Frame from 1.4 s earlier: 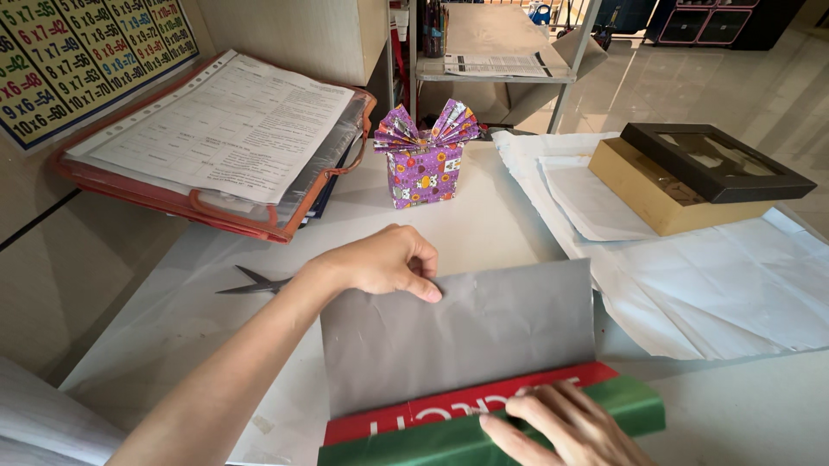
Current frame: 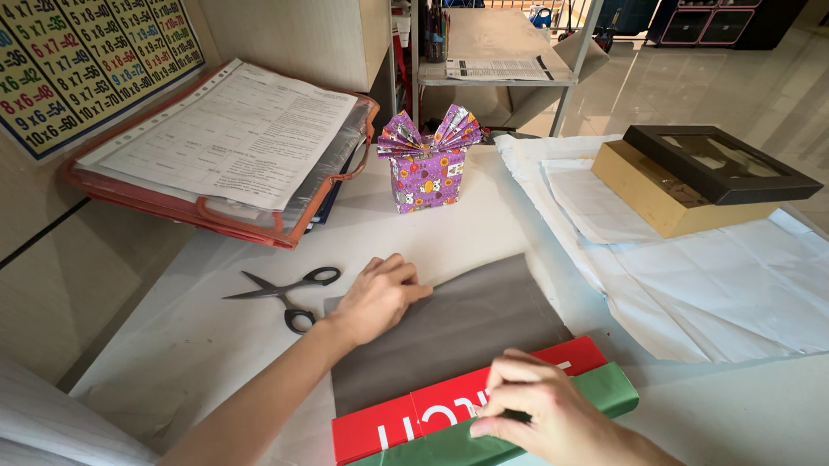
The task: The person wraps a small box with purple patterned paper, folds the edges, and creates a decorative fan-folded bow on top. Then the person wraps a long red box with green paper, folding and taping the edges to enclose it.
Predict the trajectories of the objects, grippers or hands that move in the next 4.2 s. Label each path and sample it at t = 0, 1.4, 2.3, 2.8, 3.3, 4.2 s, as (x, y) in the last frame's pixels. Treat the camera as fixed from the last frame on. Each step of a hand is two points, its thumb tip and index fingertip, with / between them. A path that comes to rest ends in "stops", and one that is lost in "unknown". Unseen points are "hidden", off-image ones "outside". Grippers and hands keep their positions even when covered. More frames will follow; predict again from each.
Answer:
green wrapping paper with grey backing: (456, 356) (460, 360) (464, 378) (488, 360) (487, 378) (487, 406)
left hand: (407, 300)/(429, 292) (438, 302)/(426, 296) (471, 349)/(478, 325) (455, 402)/(477, 300) (485, 376)/(464, 369) (477, 415)/(490, 362)
right hand: (474, 436)/(490, 420) (473, 435)/(496, 406) (472, 428)/(492, 402) (477, 427)/(495, 419) (472, 464)/(491, 416) (501, 451)/(505, 427)

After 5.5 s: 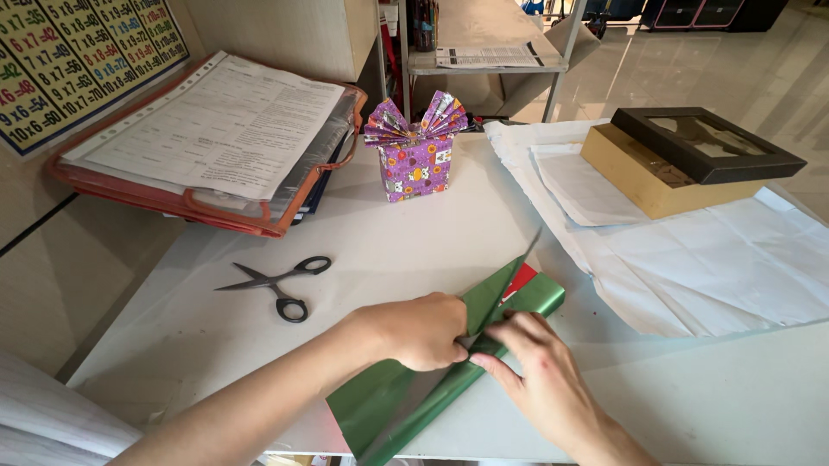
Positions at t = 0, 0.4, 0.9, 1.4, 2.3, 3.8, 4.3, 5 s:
green wrapping paper with grey backing: (447, 362) (461, 353) (464, 356) (461, 349) (452, 359) (465, 327) (463, 326) (459, 332)
left hand: (458, 356)/(433, 355) (453, 387)/(441, 374) (465, 373)/(448, 366) (433, 382)/(428, 379) (387, 409)/(385, 372) (393, 353)/(440, 334) (344, 379)/(383, 342) (338, 383)/(368, 340)
right hand: (477, 360)/(488, 326) (520, 333)/(521, 251) (523, 337)/(513, 328) (518, 330)/(516, 323) (508, 320)/(508, 301) (536, 314)/(525, 269) (547, 307)/(541, 265) (554, 322)/(470, 312)

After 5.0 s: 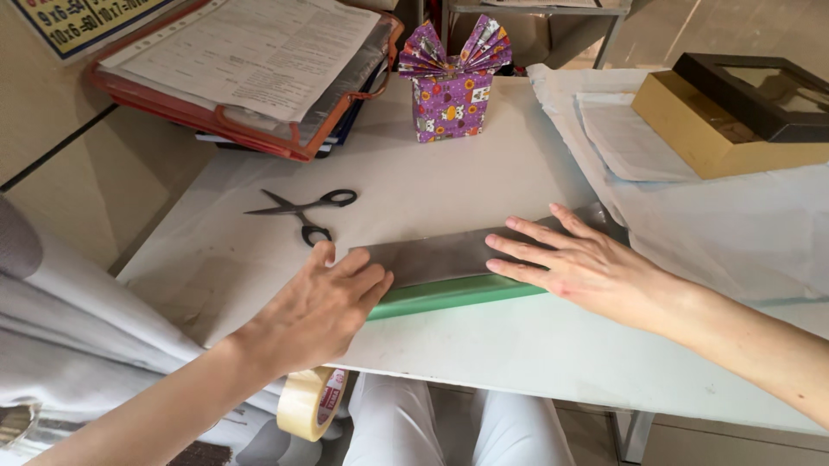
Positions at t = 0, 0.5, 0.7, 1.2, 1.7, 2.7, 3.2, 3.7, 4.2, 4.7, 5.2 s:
left hand: (350, 307)/(381, 270) (475, 316)/(459, 255) (497, 323)/(470, 264) (401, 322)/(368, 283) (399, 280)/(415, 230) (417, 274)/(436, 277) (406, 303)/(413, 298) (380, 309)/(404, 278) (369, 317)/(387, 281) (353, 324)/(375, 282) (415, 336)/(388, 310)
right hand: (573, 272)/(487, 255) (513, 326)/(500, 260) (513, 331)/(504, 266) (565, 290)/(584, 268) (518, 301)/(471, 261) (510, 273)/(510, 264) (535, 274)/(512, 262) (577, 270)/(552, 256) (611, 272)/(576, 254) (616, 273)/(579, 248) (593, 296)/(586, 241)

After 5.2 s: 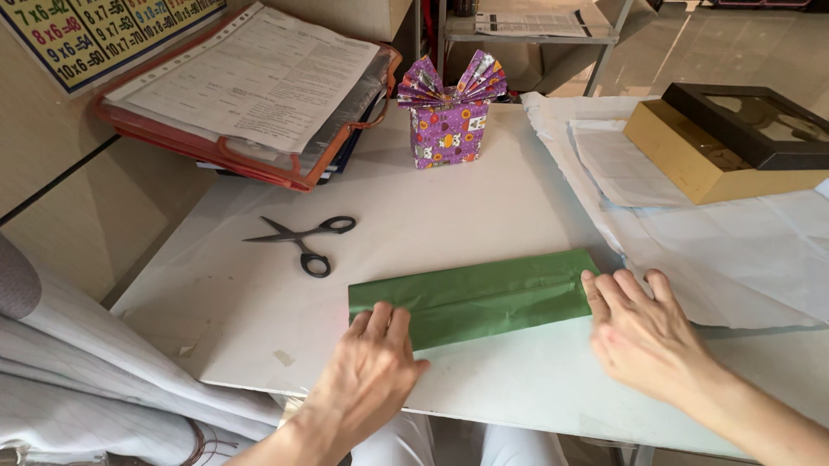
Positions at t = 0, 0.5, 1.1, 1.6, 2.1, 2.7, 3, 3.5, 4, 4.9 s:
left hand: (419, 367)/(392, 341) (433, 363)/(411, 347) (422, 318)/(414, 319) (419, 315)/(402, 313) (418, 313)/(400, 300) (429, 317)/(468, 303) (433, 319)/(461, 306) (439, 319)/(475, 300) (423, 317)/(447, 303) (357, 356)/(377, 325)
right hand: (596, 325)/(587, 269) (540, 331)/(543, 283) (530, 307)/(519, 300) (516, 294)/(531, 286) (516, 293)/(530, 284) (537, 291)/(540, 275) (570, 283)/(566, 268) (569, 276)/(543, 259) (549, 333)/(510, 286) (493, 373)/(463, 301)

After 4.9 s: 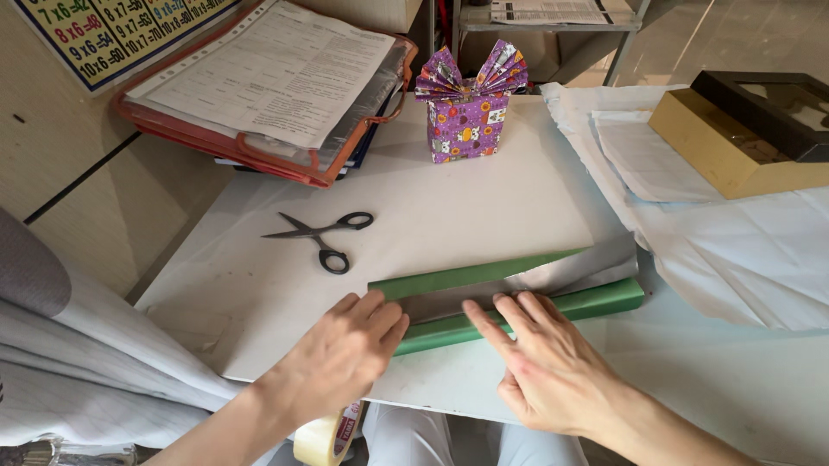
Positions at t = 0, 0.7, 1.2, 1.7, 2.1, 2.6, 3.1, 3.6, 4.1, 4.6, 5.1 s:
left hand: (370, 353)/(391, 322) (396, 349)/(392, 350) (433, 319)/(424, 318) (439, 310)/(430, 305) (438, 309)/(436, 284) (421, 327)/(434, 318) (414, 342)/(424, 319) (389, 351)/(392, 340) (393, 343)/(411, 311) (389, 338)/(429, 308) (385, 345)/(418, 307)
right hand: (508, 372)/(477, 298) (575, 347)/(548, 285) (567, 292)/(595, 290) (514, 304)/(530, 296) (497, 299)/(484, 275) (499, 304)/(498, 297) (525, 308)/(498, 297) (541, 307)/(503, 294) (583, 286)/(574, 277) (621, 283)/(596, 273) (628, 303)/(595, 269)

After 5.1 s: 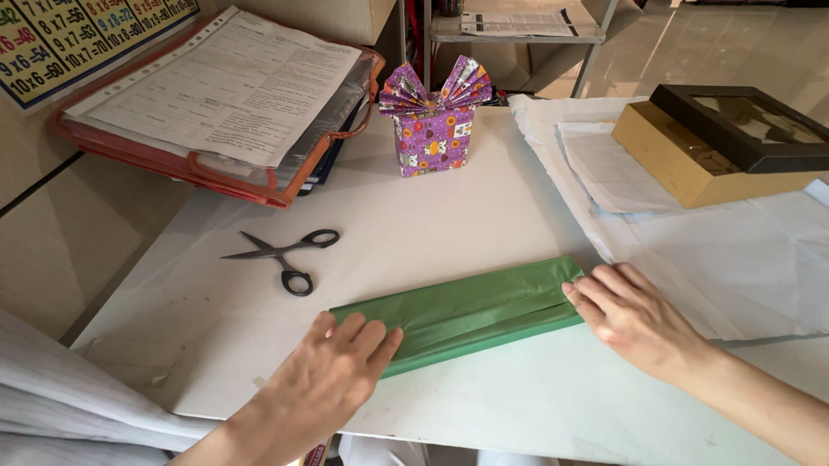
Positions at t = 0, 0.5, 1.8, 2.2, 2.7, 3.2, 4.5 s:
left hand: (355, 373)/(390, 330) (328, 378)/(369, 334) (343, 344)/(355, 331) (359, 346)/(359, 339) (399, 351)/(386, 341) (386, 344)/(381, 338) (379, 345)/(385, 312)
right hand: (601, 315)/(568, 282) (556, 324)/(583, 295) (461, 344)/(460, 323) (454, 329)/(458, 328) (448, 327)/(455, 327) (445, 324)/(457, 323) (448, 328)/(463, 323)

